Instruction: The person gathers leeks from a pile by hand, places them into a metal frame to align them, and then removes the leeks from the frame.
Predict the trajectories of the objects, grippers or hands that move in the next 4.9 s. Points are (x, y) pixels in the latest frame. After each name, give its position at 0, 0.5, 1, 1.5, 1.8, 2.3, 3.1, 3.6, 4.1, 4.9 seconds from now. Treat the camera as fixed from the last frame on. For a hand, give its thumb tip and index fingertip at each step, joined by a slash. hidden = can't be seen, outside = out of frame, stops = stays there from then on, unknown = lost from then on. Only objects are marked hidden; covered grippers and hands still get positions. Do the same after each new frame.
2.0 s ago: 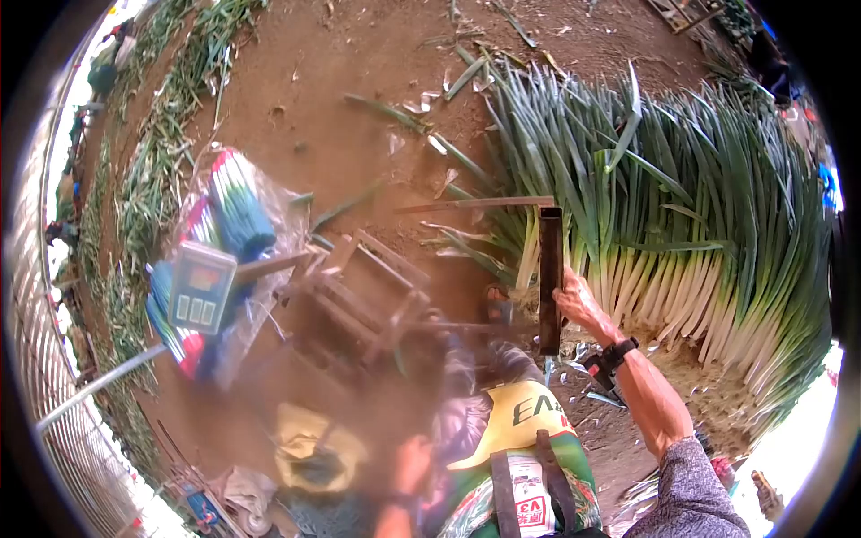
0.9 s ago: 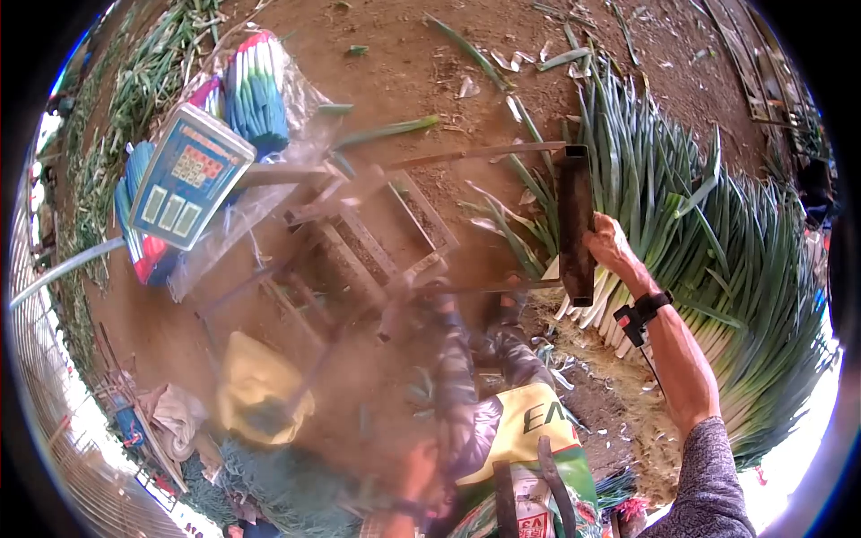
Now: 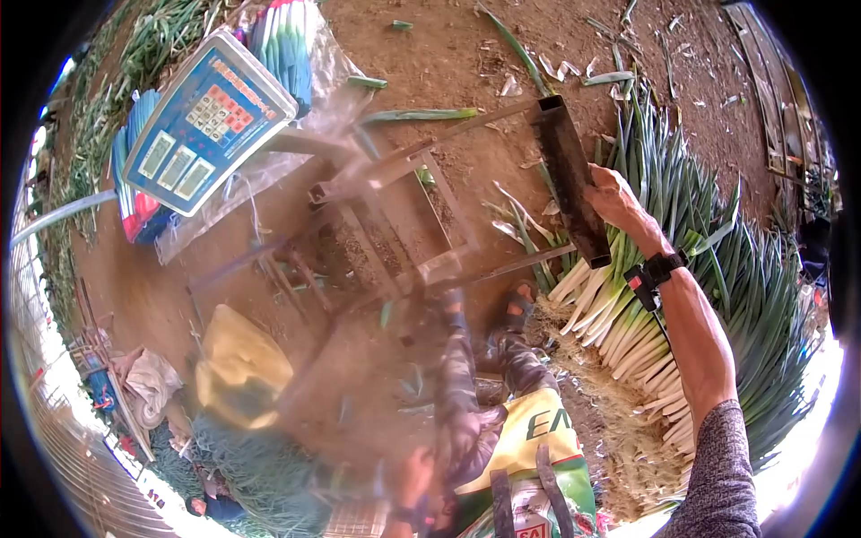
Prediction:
dark metal end plate with two rails: (572, 182) (534, 180) (497, 194) (496, 194) (496, 194) (496, 194) (496, 194) (496, 194) (496, 194) hidden
left hand: (431, 456)/(429, 451) (429, 458)/(429, 450) (429, 455)/(429, 448) (434, 449)/(431, 442) (423, 440)/(422, 432) (402, 425)/(400, 413) (579, 465)/(575, 448) (625, 425)/(623, 411) (664, 453)/(663, 438) (673, 454)/(670, 445)
right hand: (587, 187)/(587, 183) (551, 188)/(558, 190) (512, 202)/(516, 202) (550, 246)/(548, 237) (567, 355)/(569, 348) (544, 413)/(542, 400) (585, 460)/(586, 454) (582, 493)/(575, 490) (617, 489)/(609, 485) (689, 445)/(696, 451)

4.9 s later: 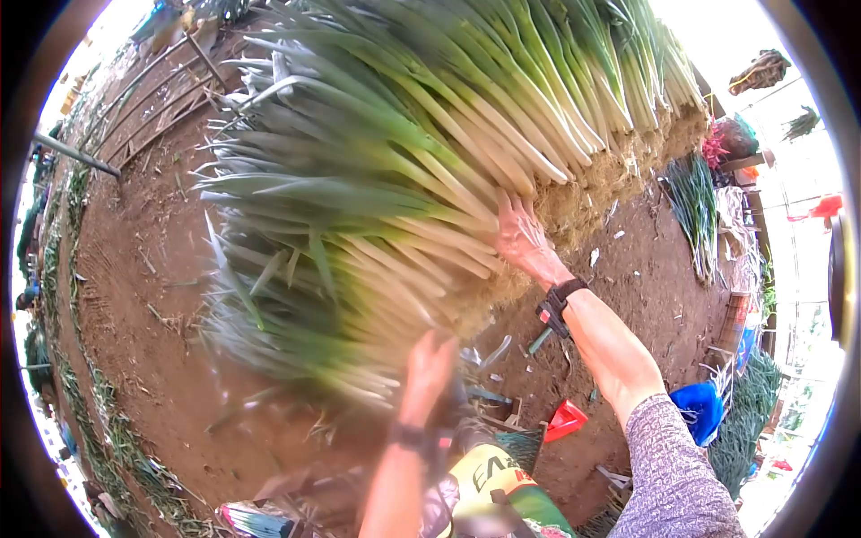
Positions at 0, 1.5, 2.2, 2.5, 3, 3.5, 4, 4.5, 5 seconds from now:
bunch of leeks: (397, 155) (394, 169) (385, 178) (385, 195) (364, 194) (361, 185) (347, 192) stops
left hand: (452, 345)/(449, 335) (480, 277)/(491, 267) (476, 283)/(486, 277) (465, 290)/(480, 291) (434, 261)/(429, 256) (457, 269)/(431, 255) (454, 285)/(432, 260) (436, 305)/(429, 288) (431, 304)/(423, 287)
right hand: (482, 235)/(503, 190) (493, 249)/(488, 213) (479, 258)/(486, 232) (475, 266)/(480, 219) (469, 276)/(456, 242) (476, 257)/(467, 255) (443, 245)/(441, 239) (482, 176)/(494, 167) (449, 237)/(453, 227)

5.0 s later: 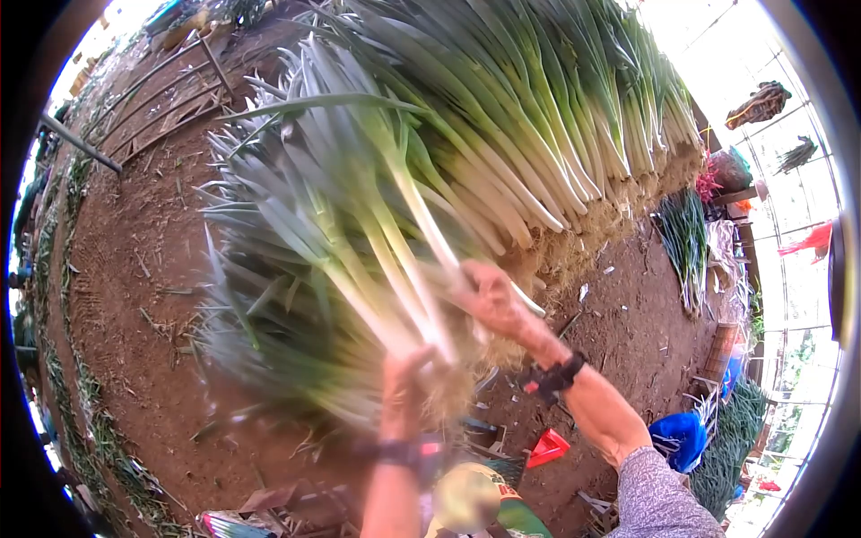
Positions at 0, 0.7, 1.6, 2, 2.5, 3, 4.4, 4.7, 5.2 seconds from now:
bunch of leeks: (352, 235) (364, 237) (351, 229) (346, 228) (348, 238) (344, 245) (344, 246) (339, 247) (337, 240)
left hand: (431, 348)/(423, 329) (429, 354)/(422, 327) (393, 368)/(395, 365) (393, 368)/(394, 362) (373, 380)/(369, 355) (371, 380)/(368, 357) (389, 375)/(396, 367) (395, 370)/(396, 372) (390, 360)/(408, 347)
right hand: (450, 285)/(454, 275) (426, 310)/(428, 302) (501, 272)/(495, 275) (527, 245)/(527, 243) (498, 295)/(496, 288) (503, 289)/(508, 273) (713, 444)/(712, 437) (725, 380)/(712, 361) (392, 362)/(402, 354)

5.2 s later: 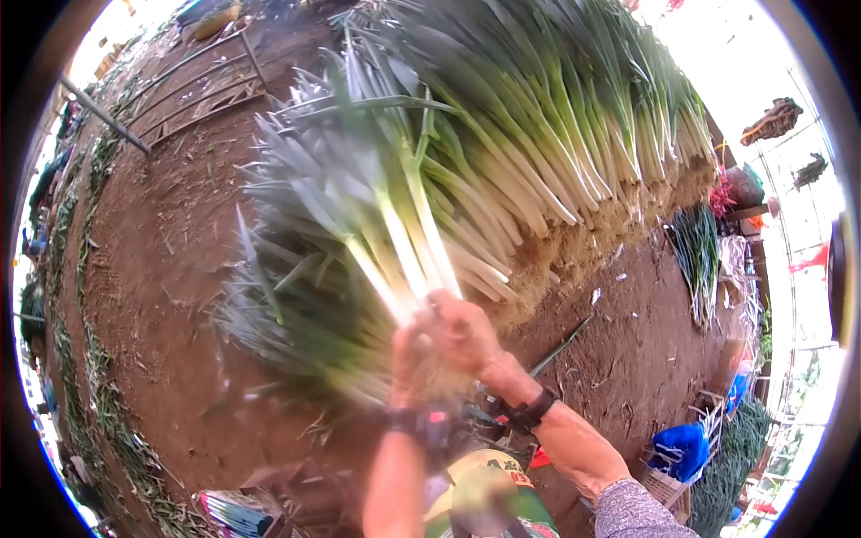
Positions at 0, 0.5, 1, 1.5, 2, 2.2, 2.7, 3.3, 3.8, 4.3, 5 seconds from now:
bunch of leeks: (381, 208) (393, 207) (385, 213) (372, 216) (372, 225) (380, 222) (369, 228) (374, 228) (399, 231) (389, 240) (360, 285)
left hand: (418, 318)/(434, 310) (402, 329)/(428, 315) (391, 340)/(398, 327) (352, 326)/(362, 308) (381, 347)/(373, 331) (391, 329)/(396, 323) (378, 344)/(371, 326) (394, 338)/(387, 319) (436, 332)/(431, 320) (451, 351)/(446, 335) (437, 425)/(423, 399)
right hand: (421, 317)/(430, 312) (436, 330)/(438, 299) (479, 315)/(476, 297) (505, 299)/(507, 286) (496, 283)/(500, 260) (497, 280)/(497, 260) (509, 291)/(514, 273) (504, 309)/(502, 297) (484, 314)/(475, 303) (442, 321)/(446, 304) (427, 403)/(440, 370)

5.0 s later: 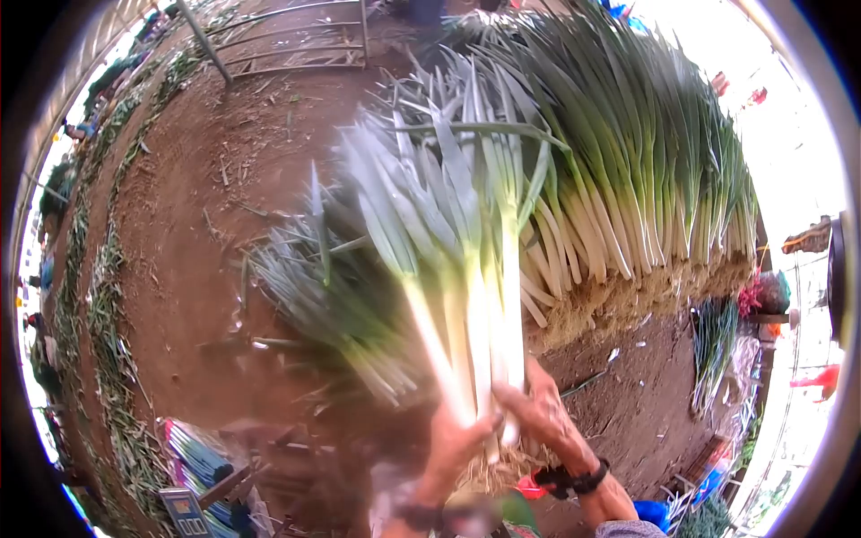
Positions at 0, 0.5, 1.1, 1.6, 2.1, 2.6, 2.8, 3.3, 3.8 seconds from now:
bunch of leeks: (464, 269) (330, 388) (132, 511) outside outside outside (262, 533) (274, 507) (273, 503)
left hand: (497, 412)/(483, 388) outside/(369, 503) outside/(190, 535) outside outside (252, 535)/(253, 528) (259, 505)/(259, 499) (262, 459)/(261, 452) (271, 458)/(273, 451)
right hand: (499, 388)/(507, 365) (369, 524)/(389, 489) outside/(181, 530) outside outside (248, 534)/(247, 522) (254, 495)/(251, 488) (263, 459)/(265, 453) (254, 456)/(252, 453)

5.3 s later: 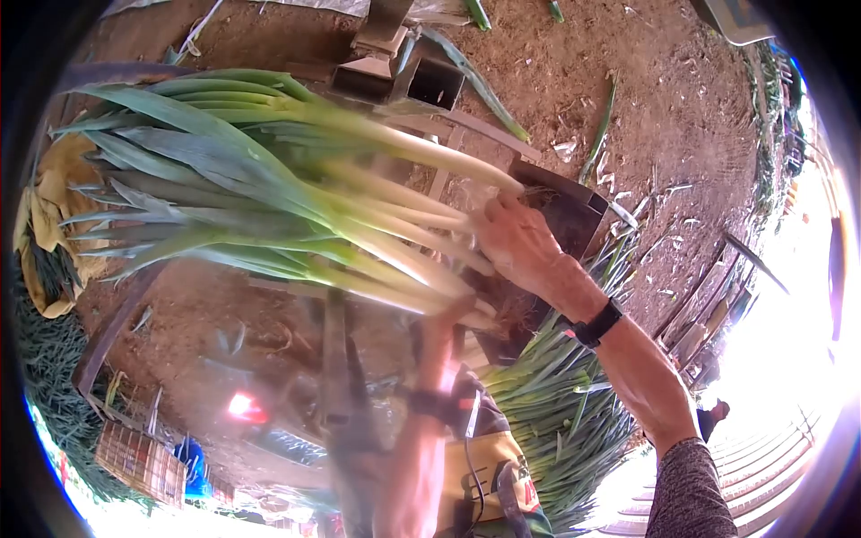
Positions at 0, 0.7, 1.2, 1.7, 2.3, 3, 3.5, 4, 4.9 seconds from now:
bunch of leeks: (309, 202) (309, 201) (305, 199) (300, 194) (314, 179) stops
left hand: (469, 299)/(463, 276) (470, 304)/(475, 295) (464, 289)/(463, 274) (461, 283)/(462, 273) (419, 336)/(412, 320) (385, 374)/(381, 356) (414, 386)/(417, 366) (455, 405)/(475, 383) (454, 442)/(465, 422)
right hand: (489, 235)/(477, 217) (496, 254)/(489, 238) (455, 264)/(456, 227) (474, 225)/(471, 203) (519, 339)/(527, 326) (393, 345)/(394, 341) (405, 296)/(407, 293) (411, 327)/(412, 319) (430, 406)/(432, 396)

